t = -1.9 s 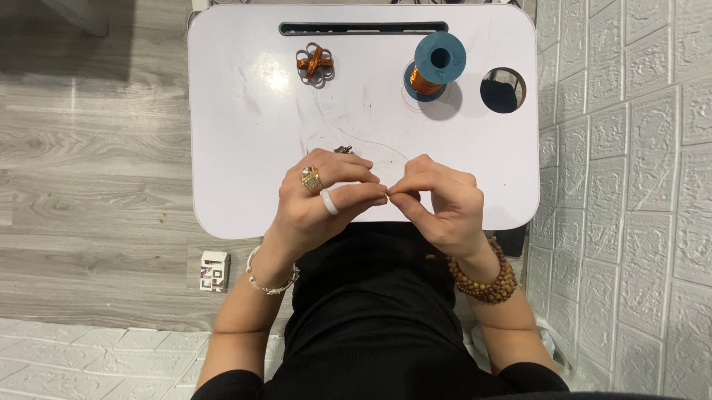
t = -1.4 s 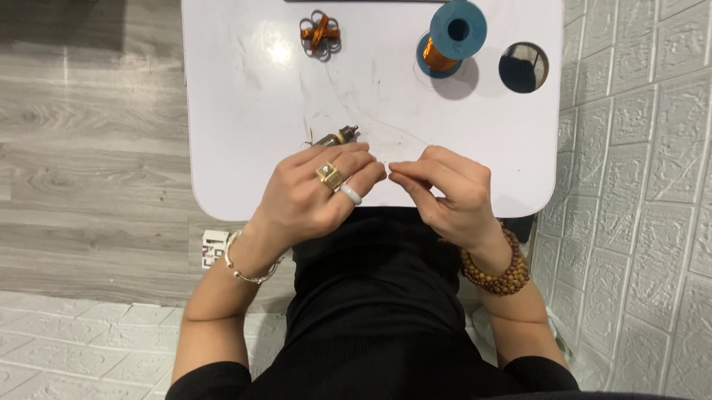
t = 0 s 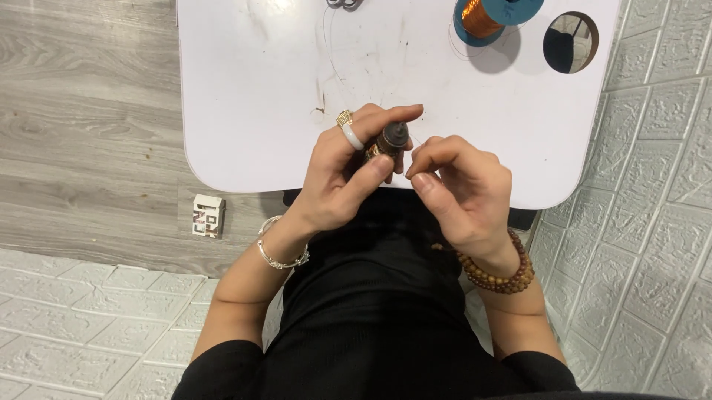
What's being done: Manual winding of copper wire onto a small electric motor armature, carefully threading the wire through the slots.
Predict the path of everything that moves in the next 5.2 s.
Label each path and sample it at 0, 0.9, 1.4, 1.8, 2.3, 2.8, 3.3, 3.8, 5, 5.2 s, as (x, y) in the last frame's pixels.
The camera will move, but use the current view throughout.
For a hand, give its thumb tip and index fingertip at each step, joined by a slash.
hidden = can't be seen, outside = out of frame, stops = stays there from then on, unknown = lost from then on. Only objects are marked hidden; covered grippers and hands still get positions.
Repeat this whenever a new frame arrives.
small dark motor armature: (385, 148) (408, 162) (416, 165) (420, 167) (433, 175) (436, 178) (445, 172) (446, 173) (439, 173) (436, 173)
thin copper wire strand: (407, 176) (423, 172) (426, 173) (429, 177) (452, 187) (455, 188) (452, 185) (450, 181) stops
left hand: (390, 158)/(413, 112) (416, 174)/(423, 126) (417, 175)/(427, 124) (421, 177)/(431, 126) (432, 194)/(443, 144) (433, 194)/(444, 142) (432, 187)/(447, 136) (435, 188)/(448, 138) (438, 186)/(445, 136) (438, 181)/(446, 138)
right hand: (415, 174)/(411, 175) (425, 170)/(428, 170) (427, 170)/(438, 170) (429, 176)/(443, 175) (450, 186)/(465, 188) (458, 200)/(468, 192) (463, 186)/(469, 182) (460, 179)/(473, 174) (445, 188)/(460, 184) (442, 186)/(457, 182)

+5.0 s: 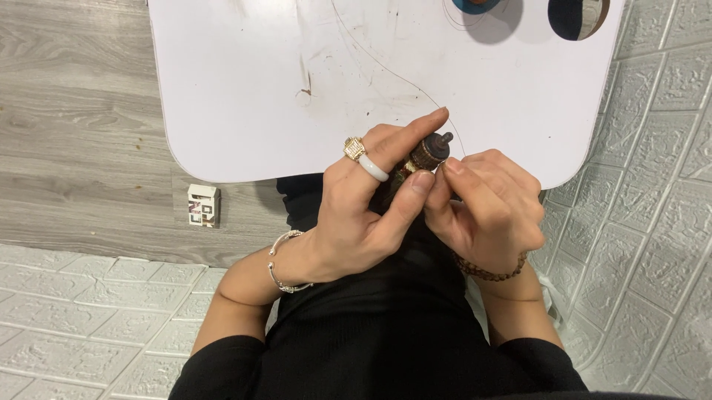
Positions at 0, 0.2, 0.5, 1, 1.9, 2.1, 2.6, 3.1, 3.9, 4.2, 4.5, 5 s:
small dark motor armature: (418, 163) (415, 162) (403, 167) (402, 169) (395, 165) (400, 167) (402, 164) (383, 174) (395, 158) (395, 143) (391, 130) (396, 125)
thin copper wire strand: (443, 163) (440, 163) (427, 174) (430, 175) (425, 175) (431, 171) (432, 169) (432, 156) (415, 143) stops
left hand: (427, 173)/(434, 117) (428, 167)/(436, 118) (422, 171)/(433, 139) (423, 173)/(436, 141) (410, 168)/(431, 139) (414, 170)/(434, 145) (412, 168)/(436, 143) (397, 178)/(431, 155) (403, 165)/(391, 137) (404, 147)/(396, 129) (401, 129)/(392, 116) (402, 125)/(398, 112)
right hand: (437, 174)/(453, 169) (434, 172)/(450, 168) (417, 178)/(435, 177) (423, 181)/(436, 180) (431, 175)/(439, 167) (439, 163)/(447, 163) (443, 162)/(445, 161) (435, 149)/(438, 150) (417, 133)/(425, 136) (421, 132)/(429, 137) (426, 138)/(427, 144) (424, 138)/(426, 144)

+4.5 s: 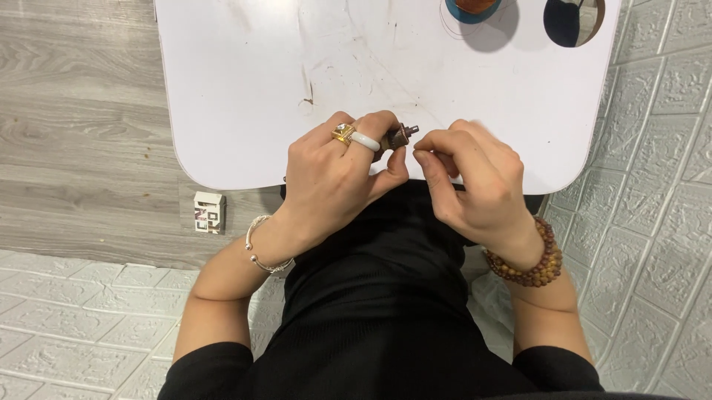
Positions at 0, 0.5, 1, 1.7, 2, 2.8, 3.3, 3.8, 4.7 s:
small dark motor armature: (389, 139) (393, 134) (381, 144) (389, 146) (397, 145) (394, 152) stops
left hand: (399, 137)/(389, 125) (399, 134)/(395, 121) (396, 147)/(392, 123) (399, 149)/(397, 128) (398, 147)/(400, 131) (405, 157)/(422, 139) (402, 156)/(425, 138) (396, 160)/(421, 145) (396, 165)/(425, 145)

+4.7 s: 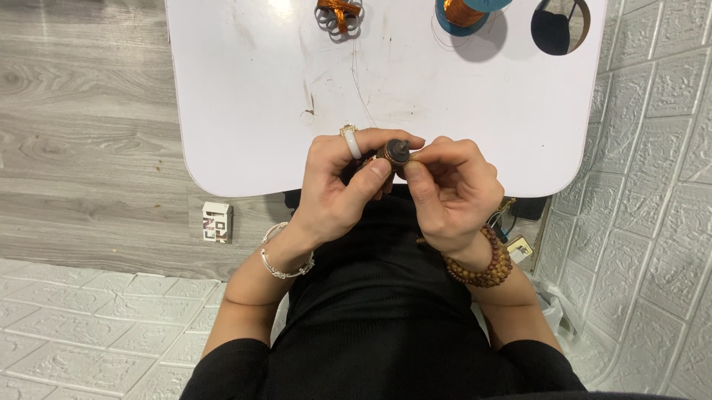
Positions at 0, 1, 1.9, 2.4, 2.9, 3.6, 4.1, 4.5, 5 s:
small dark motor armature: (389, 157) (396, 148) (383, 149) (387, 144) (377, 145) (377, 150) (382, 144) (371, 141) (370, 140)
thin copper wire strand: (407, 161) (413, 145) (399, 152) (406, 140) (393, 148) (393, 152) (398, 145) (387, 141) (386, 142)
left hand: (388, 165)/(416, 146) (387, 149)/(414, 116) (381, 154)/(410, 132) (386, 151)/(402, 106) (374, 146)/(401, 127) (380, 156)/(405, 132) (376, 152)/(394, 104) (371, 144)/(397, 109) (368, 148)/(397, 121)
right hand: (407, 158)/(411, 155) (416, 145)/(418, 142) (398, 150)/(401, 152) (404, 135)/(408, 137) (392, 146)/(394, 146) (395, 150)/(397, 150) (394, 141)/(396, 144) (378, 139)/(380, 142) (387, 140)/(389, 143)

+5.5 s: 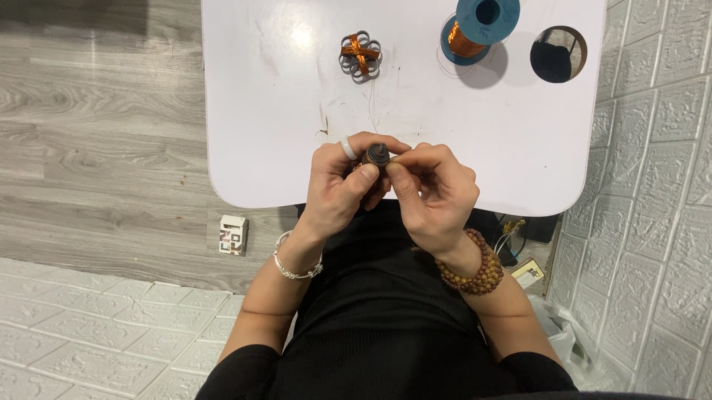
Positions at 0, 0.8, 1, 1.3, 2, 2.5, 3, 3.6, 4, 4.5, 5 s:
thin copper wire strand: (389, 162) (392, 157) (393, 158) (394, 158) (394, 162) (404, 153) (396, 160) (397, 164) (396, 165) (398, 162) (395, 153)
left hand: (377, 168)/(401, 150) (376, 157)/(400, 134) (377, 160)/(400, 139) (373, 158)/(400, 141) (381, 167)/(402, 145) (383, 162)/(404, 125) (376, 159)/(403, 140) (383, 171)/(404, 149) (382, 170)/(403, 151) (378, 169)/(412, 140) (379, 155)/(400, 126)
right hand: (391, 161)/(394, 163) (387, 154)/(391, 156) (388, 157)/(391, 157) (393, 159)/(395, 159) (391, 160)/(393, 162) (405, 150)/(407, 152) (397, 156)/(399, 158) (401, 161)/(403, 163) (398, 161)/(400, 163) (405, 158)/(406, 160) (396, 149)/(400, 152)

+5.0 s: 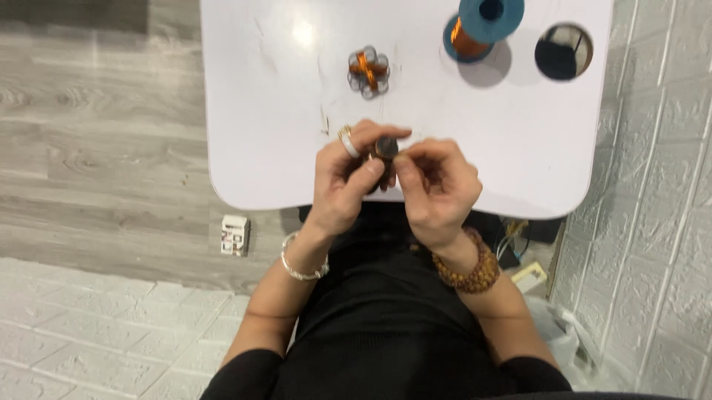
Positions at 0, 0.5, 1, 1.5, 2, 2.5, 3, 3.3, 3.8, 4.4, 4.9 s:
small dark motor armature: (384, 154) (380, 154) (383, 157) (384, 160) (386, 162) (383, 164) (386, 160) (381, 160) (378, 159) (380, 156) (369, 158)
left hand: (380, 158)/(402, 128) (383, 160)/(403, 134) (382, 162)/(401, 141) (380, 164)/(407, 140) (384, 168)/(407, 143) (384, 168)/(406, 148) (379, 162)/(400, 124) (369, 150)/(392, 125) (378, 163)/(396, 139) (368, 155)/(395, 132) (375, 168)/(390, 154)
right hand: (398, 152)/(402, 154) (392, 152)/(394, 154) (395, 155)/(397, 158) (399, 155)/(401, 158) (400, 158)/(402, 160) (393, 160)/(397, 162) (402, 151)/(403, 153) (398, 147)/(400, 147) (395, 152)/(399, 155) (389, 153)/(391, 156) (384, 161)/(388, 163)

